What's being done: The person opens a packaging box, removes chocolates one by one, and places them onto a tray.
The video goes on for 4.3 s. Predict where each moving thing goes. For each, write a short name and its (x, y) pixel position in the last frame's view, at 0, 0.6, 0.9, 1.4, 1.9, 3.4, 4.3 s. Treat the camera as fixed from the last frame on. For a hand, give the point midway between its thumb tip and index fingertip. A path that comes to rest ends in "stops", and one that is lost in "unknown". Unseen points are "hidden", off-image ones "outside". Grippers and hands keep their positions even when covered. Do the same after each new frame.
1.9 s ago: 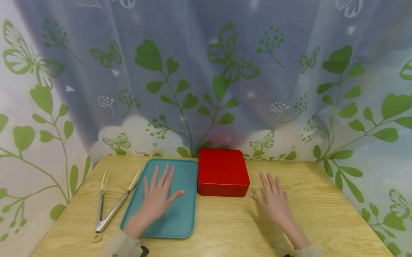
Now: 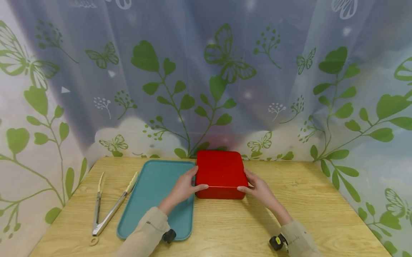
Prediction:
red square compartment box: (220, 193) (220, 198) (221, 201) (221, 206) (221, 212) (225, 229) (225, 228)
red square lid: (221, 169) (221, 172) (221, 174) (222, 178) (222, 182) (223, 195) (223, 195)
left hand: (203, 173) (203, 177) (202, 179) (201, 183) (201, 187) (200, 200) (193, 187)
right hand: (240, 175) (241, 179) (242, 181) (242, 185) (243, 189) (245, 203) (252, 184)

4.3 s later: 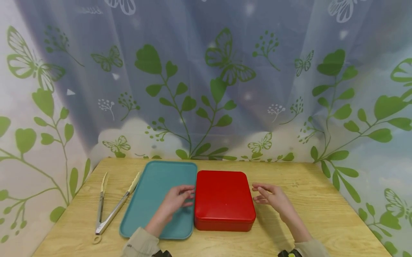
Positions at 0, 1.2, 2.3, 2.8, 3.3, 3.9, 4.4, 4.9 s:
red square lid: (224, 195) (224, 192) (222, 184) (224, 180) (222, 173) (220, 185) (221, 189) (239, 189)
left hand: (194, 187) (196, 185) (194, 175) (193, 172) (190, 169) (193, 173) (193, 180) (210, 180)
right hand: (252, 184) (248, 187) (249, 175) (250, 175) (248, 179) (246, 178) (247, 183) (264, 183)

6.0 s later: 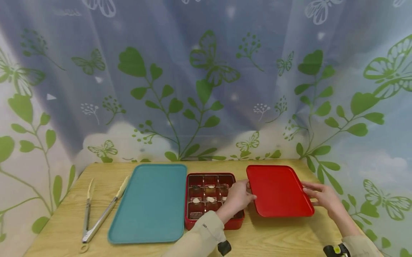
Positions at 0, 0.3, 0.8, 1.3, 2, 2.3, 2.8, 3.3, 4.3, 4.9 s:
red square lid: (278, 191) (280, 195) (279, 202) stops
left hand: (252, 187) (254, 196) unknown
right hand: (298, 183) (299, 187) (297, 192) (296, 194) (272, 175) (252, 177) (234, 185) (231, 188) unknown

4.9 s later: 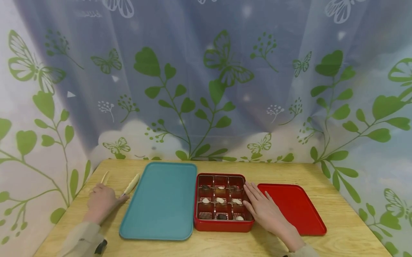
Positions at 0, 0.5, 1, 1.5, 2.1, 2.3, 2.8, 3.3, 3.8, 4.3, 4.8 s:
metal tongs with yellow tips: (111, 198) (110, 187) (123, 179) (137, 175) (164, 169) (168, 167) (176, 166) (189, 160) (200, 160) (200, 162) (186, 161)
dark oval chocolate: (205, 188) (205, 188) (205, 188) (205, 188) (205, 188) (205, 188) (205, 188) (205, 188) (205, 188) (208, 187) (207, 179)
left hand: (120, 191) (120, 180) (135, 169) (155, 167) (181, 167) (186, 165) (194, 166) (201, 166) (204, 168) (203, 171) (200, 168)

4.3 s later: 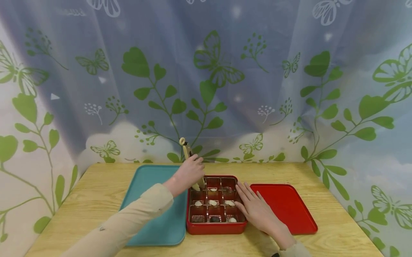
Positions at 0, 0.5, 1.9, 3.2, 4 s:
metal tongs with yellow tips: (192, 164) (177, 164) (107, 179) (124, 176) (160, 171)
dark oval chocolate: (200, 189) (200, 181) (144, 180) stops
left hand: (196, 173) (192, 170) (132, 176) (149, 172) (183, 171)

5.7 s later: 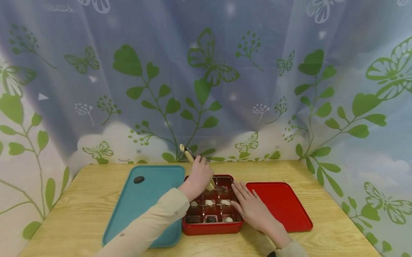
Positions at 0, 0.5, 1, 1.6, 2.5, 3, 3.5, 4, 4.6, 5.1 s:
metal tongs with yellow tips: (198, 167) (190, 166) (175, 169) (144, 168) (129, 171) (129, 171) (128, 179) (157, 170) (194, 169) (209, 163)
white oval chocolate: (211, 188) (211, 184) (206, 178) (179, 170) (159, 177) stops
left hand: (204, 175) (203, 173) (194, 169) (166, 166) (156, 169) (149, 169) (152, 173) (179, 167) (208, 170) (218, 167)

